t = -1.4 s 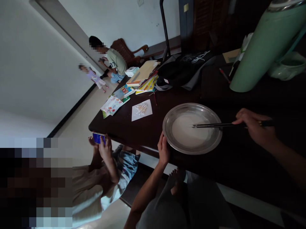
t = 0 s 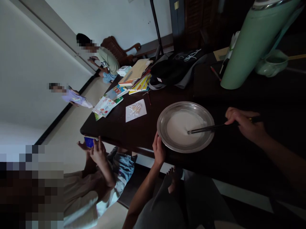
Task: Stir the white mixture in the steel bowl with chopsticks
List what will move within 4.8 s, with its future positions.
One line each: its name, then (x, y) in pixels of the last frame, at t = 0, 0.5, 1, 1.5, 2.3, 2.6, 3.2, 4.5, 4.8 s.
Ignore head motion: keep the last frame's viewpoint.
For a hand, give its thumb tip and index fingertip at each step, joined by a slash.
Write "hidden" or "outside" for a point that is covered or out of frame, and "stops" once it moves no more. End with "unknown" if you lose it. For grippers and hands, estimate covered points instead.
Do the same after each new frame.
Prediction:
pair of black chopsticks: (224, 126) (219, 129) (216, 129) (217, 128) (224, 124) (211, 126) (220, 122) (208, 128) (224, 128)
right hand: (227, 115)/(223, 127) (220, 121)/(217, 129) (219, 121)/(216, 130) (219, 120)/(217, 129) (228, 113)/(223, 125) (214, 122)/(211, 127) (223, 117)/(217, 124) (213, 126)/(215, 131) (229, 115)/(225, 128)

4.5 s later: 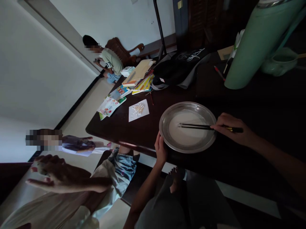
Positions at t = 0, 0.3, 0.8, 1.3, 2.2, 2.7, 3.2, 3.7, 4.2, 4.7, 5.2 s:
pair of black chopsticks: (210, 128) (226, 129) (226, 128) (223, 129) (223, 126) (219, 131) (212, 130) (211, 128) (213, 126) (219, 123) (225, 121)
right hand: (215, 126)/(217, 131) (232, 116)/(228, 128) (231, 116)/(226, 128) (225, 119)/(222, 129) (226, 118)/(222, 128) (223, 125)/(218, 133) (218, 125)/(214, 131) (216, 125)/(217, 131) (218, 123)/(219, 129) (223, 119)/(223, 126) (227, 115)/(226, 125)

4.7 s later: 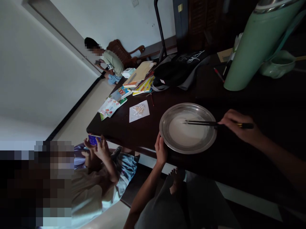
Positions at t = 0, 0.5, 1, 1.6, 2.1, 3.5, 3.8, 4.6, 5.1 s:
pair of black chopsticks: (218, 124) (224, 122) (231, 122) (224, 127) (215, 130) (210, 130) (229, 128) (222, 124) (227, 124)
right hand: (222, 120)/(222, 127) (226, 116)/(225, 126) (232, 113)/(227, 124) (225, 118)/(223, 128) (219, 123)/(219, 131) (215, 126)/(217, 131) (232, 116)/(229, 128) (225, 118)/(223, 126) (227, 117)/(226, 127)

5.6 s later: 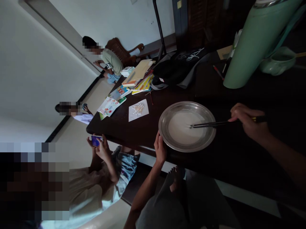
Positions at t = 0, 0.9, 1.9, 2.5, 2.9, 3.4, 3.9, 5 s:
pair of black chopsticks: (228, 123) (233, 122) (232, 123) (221, 128) (230, 124) (228, 123) (226, 125) (210, 125)
right hand: (229, 113)/(226, 125) (235, 112)/(231, 124) (233, 110)/(229, 123) (222, 117)/(221, 128) (233, 110)/(230, 123) (231, 110)/(228, 124) (230, 111)/(226, 125) (216, 121)/(215, 127)

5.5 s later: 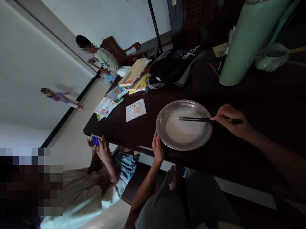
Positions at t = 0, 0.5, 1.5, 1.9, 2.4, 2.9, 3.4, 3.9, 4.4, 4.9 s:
pair of black chopsticks: (210, 120) (222, 117) (221, 124) (225, 121) (220, 125) (214, 126) (208, 124) (208, 124) (207, 122) (209, 121)
right hand: (215, 117)/(213, 124) (225, 110)/(221, 120) (222, 113)/(220, 124) (226, 110)/(224, 122) (221, 115)/(219, 125) (217, 116)/(216, 125) (213, 119)/(213, 126) (212, 119)/(213, 126) (212, 119)/(213, 125) (214, 117)/(213, 124)

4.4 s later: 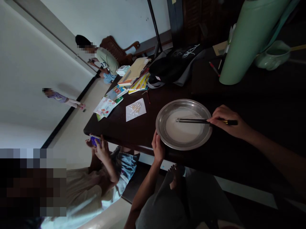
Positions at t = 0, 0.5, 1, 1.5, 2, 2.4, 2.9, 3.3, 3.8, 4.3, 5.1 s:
pair of black chopsticks: (207, 122) (209, 121) (216, 117) (222, 119) (219, 123) (219, 122) (209, 125) (209, 126) (207, 121) (216, 117) (205, 124)
right hand: (211, 119)/(213, 125) (214, 117)/(213, 123) (219, 112)/(217, 121) (224, 110)/(221, 121) (221, 113)/(218, 123) (221, 111)/(217, 122) (215, 116)/(212, 123) (215, 117)/(212, 124) (212, 117)/(211, 122) (221, 111)/(217, 120) (211, 119)/(209, 124)

